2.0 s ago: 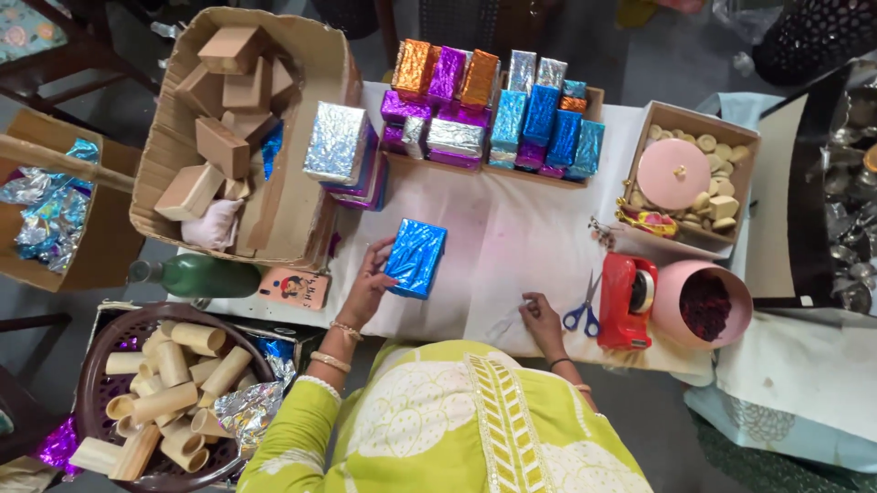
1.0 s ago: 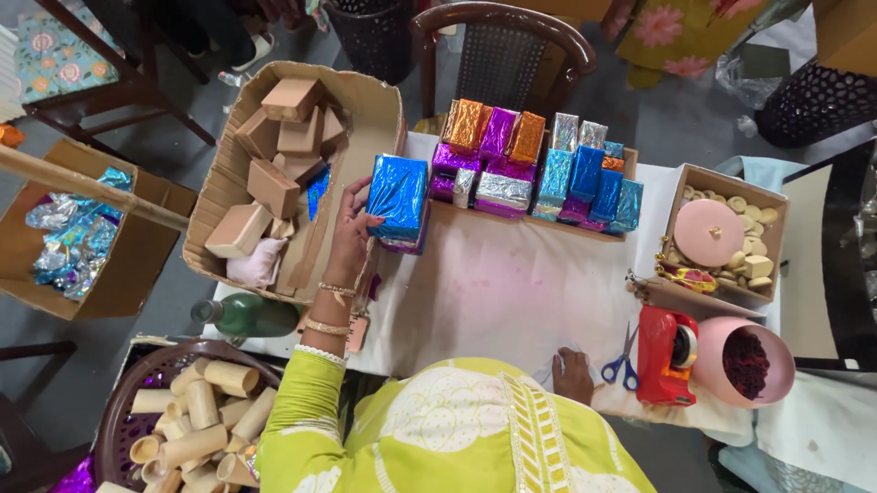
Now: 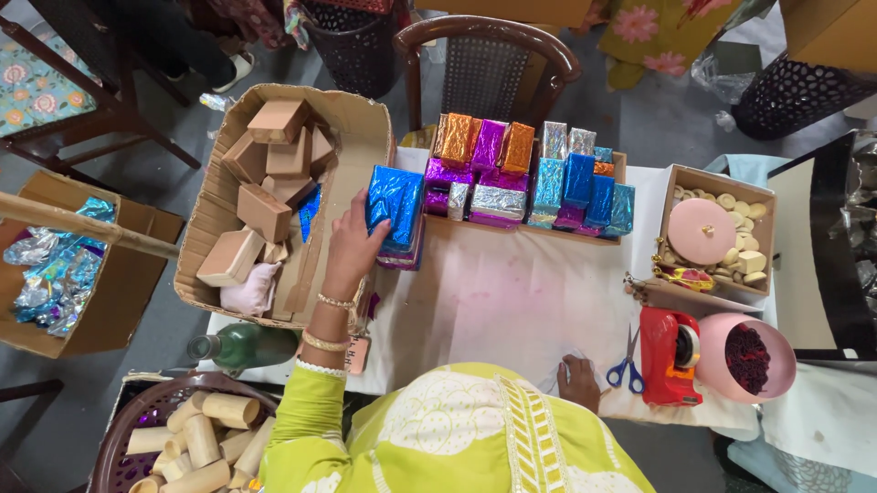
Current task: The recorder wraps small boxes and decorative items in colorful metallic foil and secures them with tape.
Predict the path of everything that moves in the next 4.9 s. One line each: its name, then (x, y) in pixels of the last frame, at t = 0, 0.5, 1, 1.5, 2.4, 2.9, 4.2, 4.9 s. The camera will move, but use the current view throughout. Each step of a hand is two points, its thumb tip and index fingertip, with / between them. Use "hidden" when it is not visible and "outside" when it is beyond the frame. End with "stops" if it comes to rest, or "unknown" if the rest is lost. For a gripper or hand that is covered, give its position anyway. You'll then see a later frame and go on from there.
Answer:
small hinged wooden box: (230, 257) (230, 257) (230, 257) (230, 257) (230, 257) (234, 252) (492, 315) (549, 339)
left hand: (389, 225)/(363, 187) (400, 263)/(354, 213) (418, 243)/(371, 201) (418, 247)/(368, 209) (303, 266)/(274, 252) (250, 253)/(230, 236) (463, 316)/(456, 292) (516, 329)/(519, 316)
right hand: (562, 364)/(565, 358) (562, 364)/(565, 358) (562, 364)/(565, 358) (562, 365)/(565, 359) (564, 366)/(568, 358) (568, 369)/(573, 364) (528, 366)/(532, 339) (558, 344)/(562, 306)

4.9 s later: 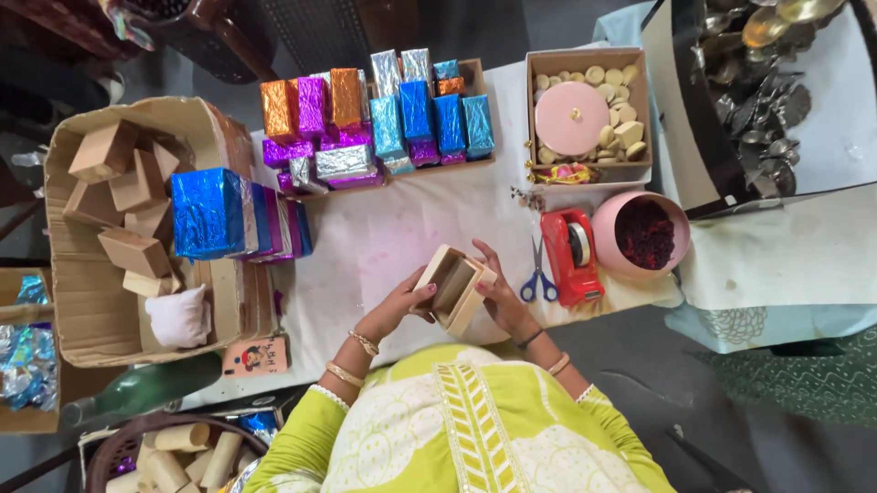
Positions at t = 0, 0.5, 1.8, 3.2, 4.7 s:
small hinged wooden box: (454, 289) (428, 284) (427, 284) (451, 274) (431, 266)
white tissue paper: hidden hidden (421, 270) (455, 242) (518, 235)
left hand: (432, 284)/(441, 265) (421, 288)/(412, 265) (418, 314)/(387, 272) (452, 306)/(429, 264) (434, 295)/(405, 259)
right hand: (478, 284)/(479, 241) (468, 294)/(474, 265) (414, 331)/(406, 310) (497, 237)/(462, 230) (519, 276)/(528, 255)

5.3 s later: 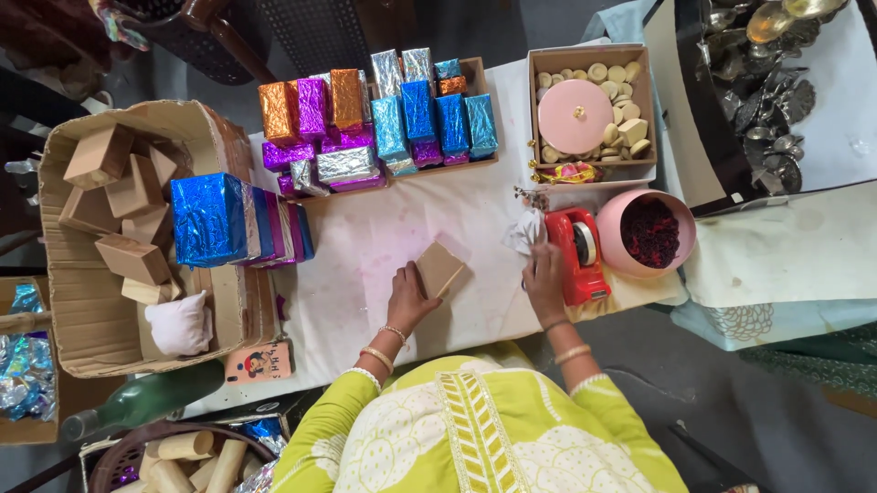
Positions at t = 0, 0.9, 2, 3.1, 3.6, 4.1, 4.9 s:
small hinged wooden box: (438, 270) (452, 278) (457, 262) (454, 272) stops
left hand: (441, 302)/(413, 263) (430, 285)/(431, 277) (443, 281)/(424, 251) (433, 287)/(434, 261) stops
right hand: (530, 263)/(533, 247) (464, 271)/(465, 248) (618, 167)/(614, 166) (586, 171)/(613, 152) (586, 170)/(616, 156) (588, 169)/(607, 152) (590, 161)/(610, 149)

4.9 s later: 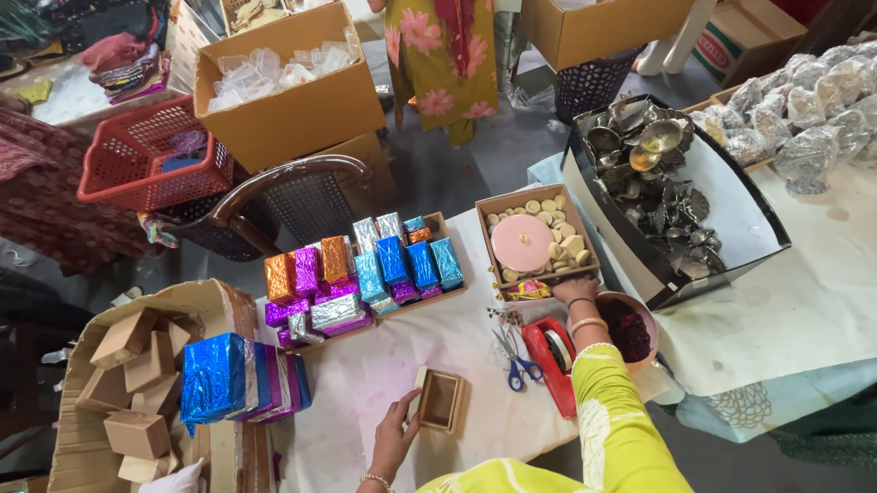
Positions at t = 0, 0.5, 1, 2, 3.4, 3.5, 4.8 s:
right hand: (550, 281)/(565, 269) (562, 278)/(569, 278) (552, 280)/(565, 269) (547, 279)/(570, 261) (569, 287)/(579, 283) (574, 286)/(580, 284) (556, 280)/(571, 284)

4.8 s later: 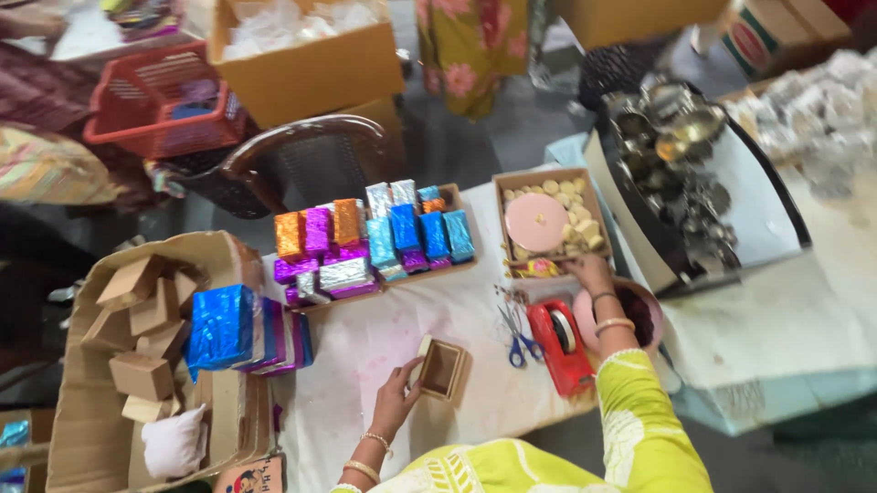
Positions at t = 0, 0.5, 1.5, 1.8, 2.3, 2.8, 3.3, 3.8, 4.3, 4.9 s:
small hinged wooden box: (440, 368) (442, 364) (421, 352) stops
green and gold fabric pouch: hidden (581, 257) (441, 391) (448, 384) (438, 377) (439, 385) (441, 390) (433, 385) (447, 392) (460, 383)
left hand: (423, 386)/(423, 358) (423, 381)/(422, 354) (454, 366)/(453, 359) (451, 366)/(450, 366) (438, 360)/(426, 352) (443, 367)/(436, 368) (444, 362)/(434, 362) (435, 370)/(440, 358) (435, 382)/(447, 351) (445, 380)/(459, 346)
right hand: (561, 264)/(575, 269) (596, 247)/(599, 259) (454, 375)/(463, 361) (458, 378)/(462, 358) (445, 372)/(457, 372) (435, 382)/(436, 366) (459, 360)/(461, 361) (450, 372)/(461, 362) (542, 326)/(545, 324) (613, 323)/(613, 317)

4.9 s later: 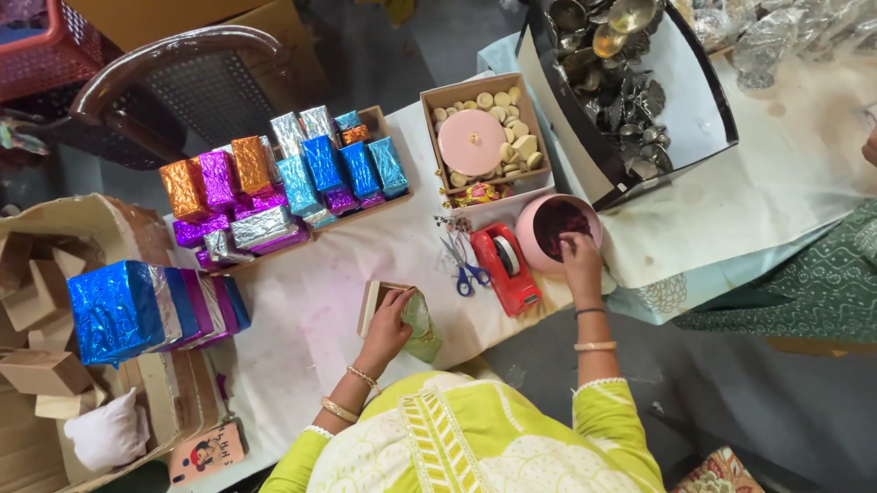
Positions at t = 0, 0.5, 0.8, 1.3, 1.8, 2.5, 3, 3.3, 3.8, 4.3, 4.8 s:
green and gold fabric pouch: (419, 327) (424, 327) (425, 330) (430, 327) (433, 325) (434, 326) (425, 315) (423, 311) (420, 307) (421, 303) (428, 302)
dark string trinket with red end: hidden hidden (562, 219) (538, 235) (421, 299) (424, 296) (432, 296) (437, 293) (441, 291) hidden hidden
right hand: (565, 241)/(565, 235) (544, 233)/(540, 221) (563, 216)/(565, 214) (548, 228)/(543, 228) (430, 296)/(426, 296) (434, 293)/(427, 293) (451, 284)/(447, 285) (460, 280)/(458, 282) (456, 282)/(452, 283) (447, 290)/(443, 280) (548, 247)/(553, 237)

